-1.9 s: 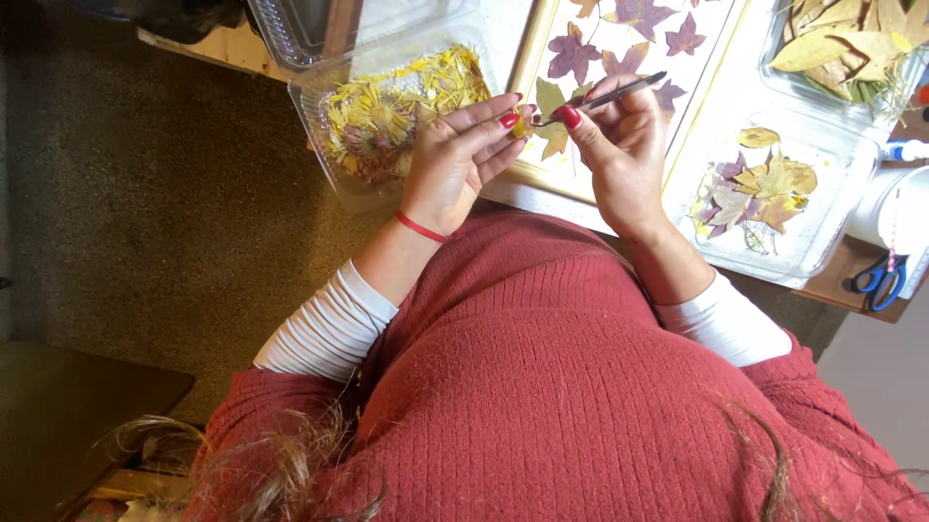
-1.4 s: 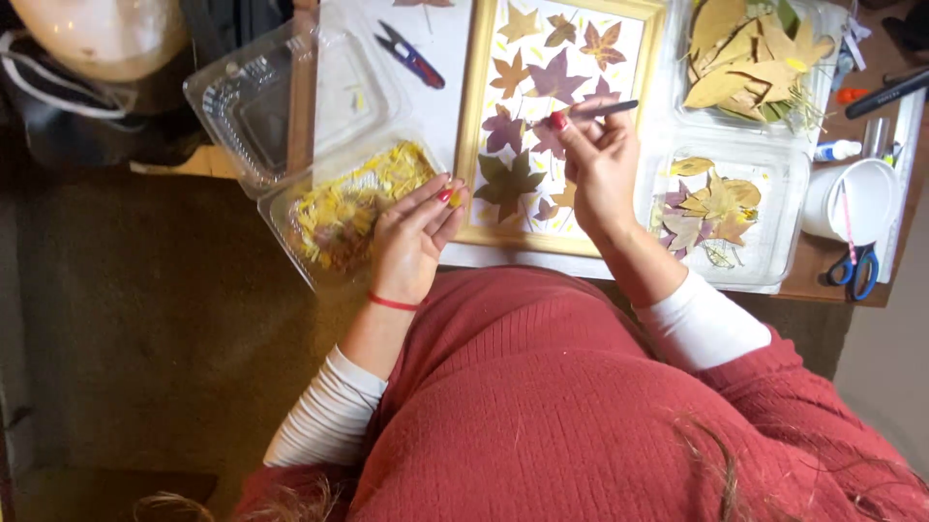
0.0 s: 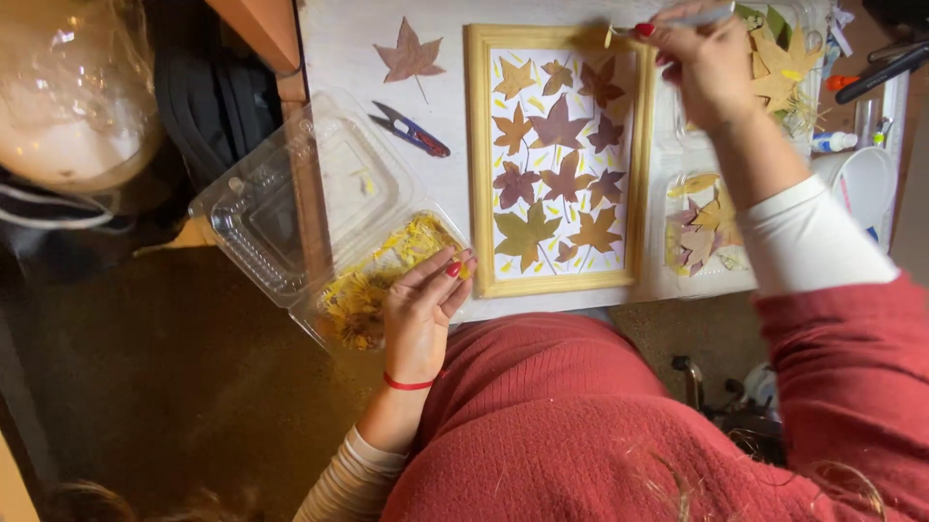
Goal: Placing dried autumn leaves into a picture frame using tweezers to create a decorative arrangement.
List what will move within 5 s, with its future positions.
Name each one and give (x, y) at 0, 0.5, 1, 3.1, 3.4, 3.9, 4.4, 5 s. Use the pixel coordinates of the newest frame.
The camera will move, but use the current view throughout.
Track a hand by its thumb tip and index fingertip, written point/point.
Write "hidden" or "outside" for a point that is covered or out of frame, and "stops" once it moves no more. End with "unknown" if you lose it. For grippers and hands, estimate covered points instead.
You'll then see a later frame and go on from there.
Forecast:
dark curved tweezers: (675, 22) outside outside hidden (716, 49) (771, 277) (688, 181) (602, 159)
small bunch of yellow petals: (464, 270) (485, 295) (503, 297) (496, 293) (467, 278) (497, 237) (484, 267) (450, 274)
single yellow petal: (608, 36) (546, 35) (537, 30) hidden hidden hidden hidden hidden
left hand: (447, 275)/(451, 255) (470, 300)/(467, 278) (491, 303)/(485, 281) (482, 300)/(477, 277) (452, 288)/(449, 264) (480, 246)/(483, 218) (468, 275)/(470, 251) (434, 285)/(430, 261)
right hand: (658, 29)/(665, 24) (566, 9)/(561, 10) outside unknown

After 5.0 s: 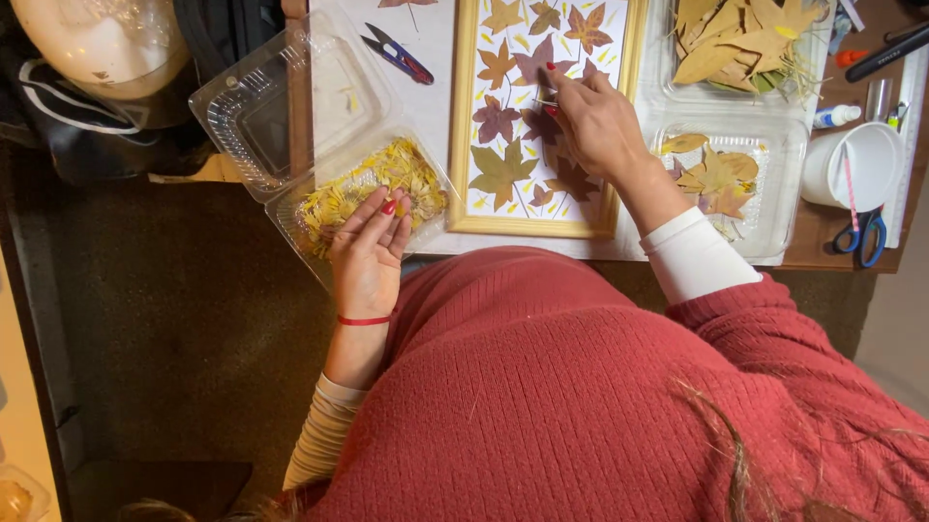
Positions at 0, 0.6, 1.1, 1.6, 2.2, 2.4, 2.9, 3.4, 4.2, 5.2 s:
dark curved tweezers: (556, 106) (542, 98) (539, 95) (538, 90) (537, 85) (537, 85) (541, 99) (524, 175) (520, 158) (503, 97)
right hand: (557, 111)/(554, 77) (540, 104)/(546, 83) (542, 99)/(541, 64) (543, 98)/(542, 60) (545, 96)/(545, 54) (545, 97)/(547, 53) (551, 112)/(549, 70) (524, 193)/(522, 145) (533, 167)/(524, 125) (514, 108)/(508, 77)

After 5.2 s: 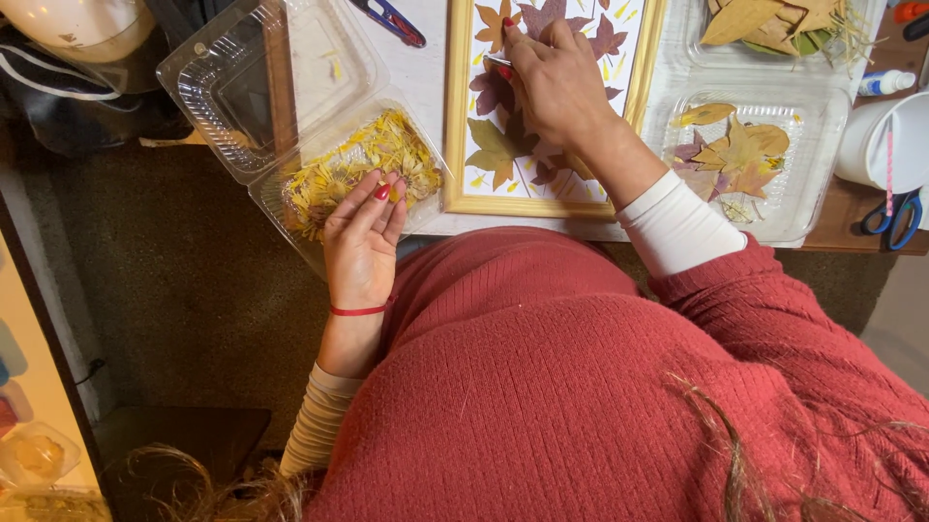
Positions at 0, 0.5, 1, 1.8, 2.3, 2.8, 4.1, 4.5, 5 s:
dark curved tweezers: (504, 62) (502, 66) (548, 83) (554, 147) (598, 147) (572, 149) (668, 100) (548, 125) (537, 126)
small bunch of yellow petals: (393, 193) (394, 194) (397, 193) (412, 188) (471, 169) (487, 186) (467, 175) (459, 184) (463, 187)
left hand: (375, 197)/(376, 175) (375, 198)/(376, 175) (378, 198)/(380, 174) (391, 191)/(395, 167) (438, 169)/(457, 142) (475, 188)/(482, 160) (441, 174)/(458, 150) (431, 187)/(450, 159) (433, 191)/(453, 162)
right hand: (516, 76)/(510, 39) (513, 77)/(509, 32) (554, 96)/(553, 49) (553, 164)/(554, 154) (593, 147)/(588, 142) (543, 167)/(568, 133) (635, 117)/(620, 120) (565, 138)/(568, 95) (544, 147)/(554, 94)

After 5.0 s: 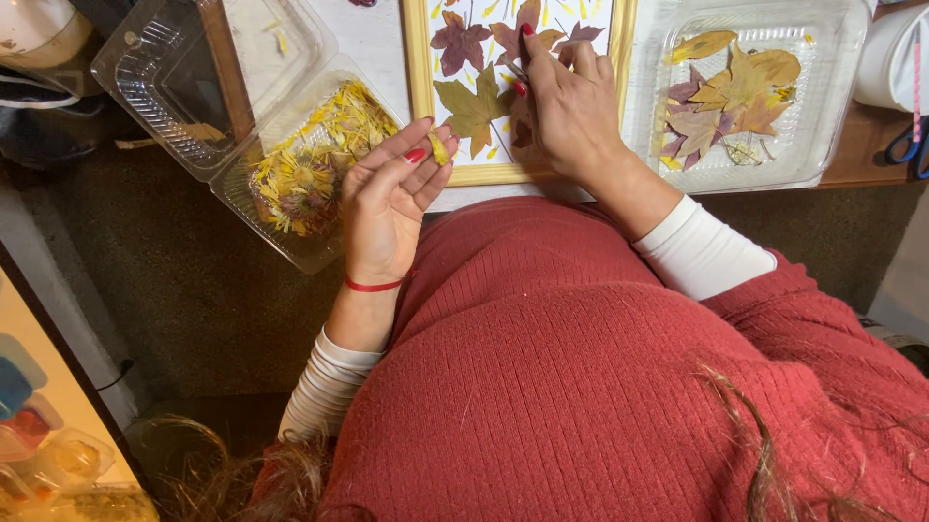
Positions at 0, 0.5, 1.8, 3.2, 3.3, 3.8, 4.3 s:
dark curved tweezers: (517, 73) (525, 75) (536, 109) (523, 116) (524, 114) (518, 126) (533, 106)
small bunch of yellow petals: (438, 149) (439, 153) (471, 159) (494, 174) (492, 173) (492, 192) hidden
left hand: (407, 157)/(425, 123) (410, 154)/(428, 124) (459, 174)/(455, 129) (439, 165)/(472, 141) (440, 164)/(476, 143) (463, 182)/(499, 149) (456, 174)/(479, 141)
right hand: (527, 96)/(532, 32) (521, 97)/(522, 76) (505, 129)/(535, 95) (516, 121)/(532, 92) (515, 118)/(530, 87) (522, 125)/(530, 99) (535, 107)/(537, 75)

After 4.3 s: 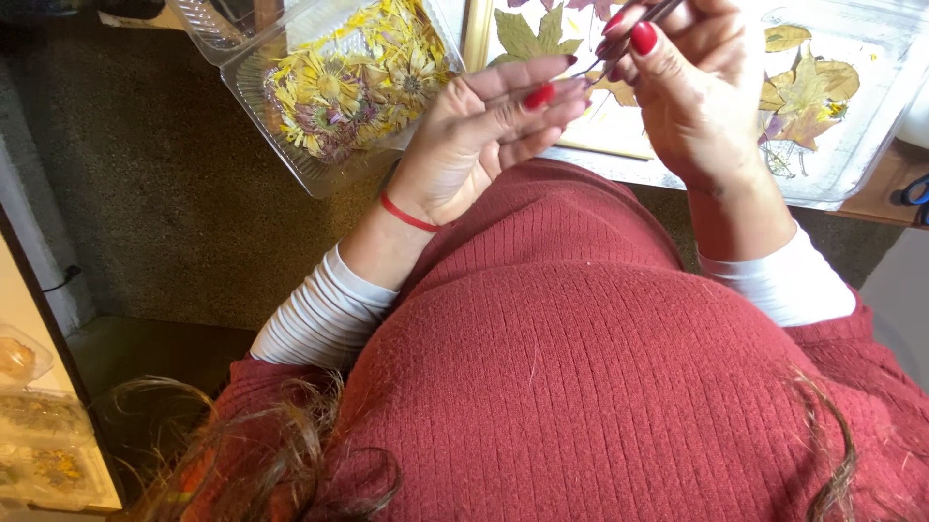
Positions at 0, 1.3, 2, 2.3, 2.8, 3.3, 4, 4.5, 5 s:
dark curved tweezers: (633, 35) (633, 38) (624, 49) (623, 53) (623, 60) (632, 61) (640, 46) (650, 42) (633, 49)
small bunch of yellow petals: hidden (541, 105) (529, 101) (523, 95) (520, 94) (510, 85) (545, 100) (543, 96) (530, 97)
left hand: (529, 97)/(557, 67) (531, 85)/(544, 50) (516, 81)/(530, 51) (503, 82)/(518, 46) (497, 78)/(511, 45) (493, 74)/(506, 40) (522, 105)/(535, 78) stops
right hand: (639, 34)/outside (611, 52)/(632, 28) (601, 58)/(625, 37) (599, 64)/(620, 43) (593, 75)/(614, 49) (591, 78)/(615, 55) (610, 60)/(632, 30) (620, 57)/(643, 29) (602, 64)/(624, 35)

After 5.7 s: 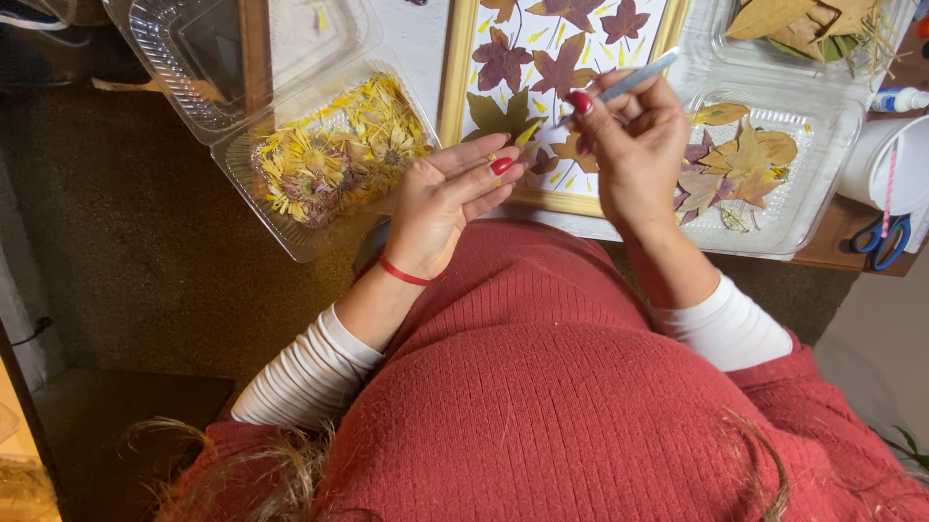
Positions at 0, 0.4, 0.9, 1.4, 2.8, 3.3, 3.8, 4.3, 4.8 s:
dark curved tweezers: (610, 93) outside outside outside hidden hidden outside (570, 69) (620, 104)
small bunch of yellow petals: (501, 160) (486, 176) (488, 174) (484, 171) hidden hidden hidden (506, 175) (504, 175)
single yellow petal: (527, 133) (550, 24) (542, 11) outside hidden hidden (540, 49) (522, 150) (520, 147)
left hand: (493, 167)/(503, 140) (484, 163)/(494, 140) (482, 162)/(492, 137) (478, 160)/(487, 133) (469, 167)/(482, 140) (468, 162)/(479, 136) (468, 144)/(483, 119) (499, 163)/(515, 130) (504, 163)/(516, 130)
right hand: (586, 98)/(604, 78) outside outside outside unknown

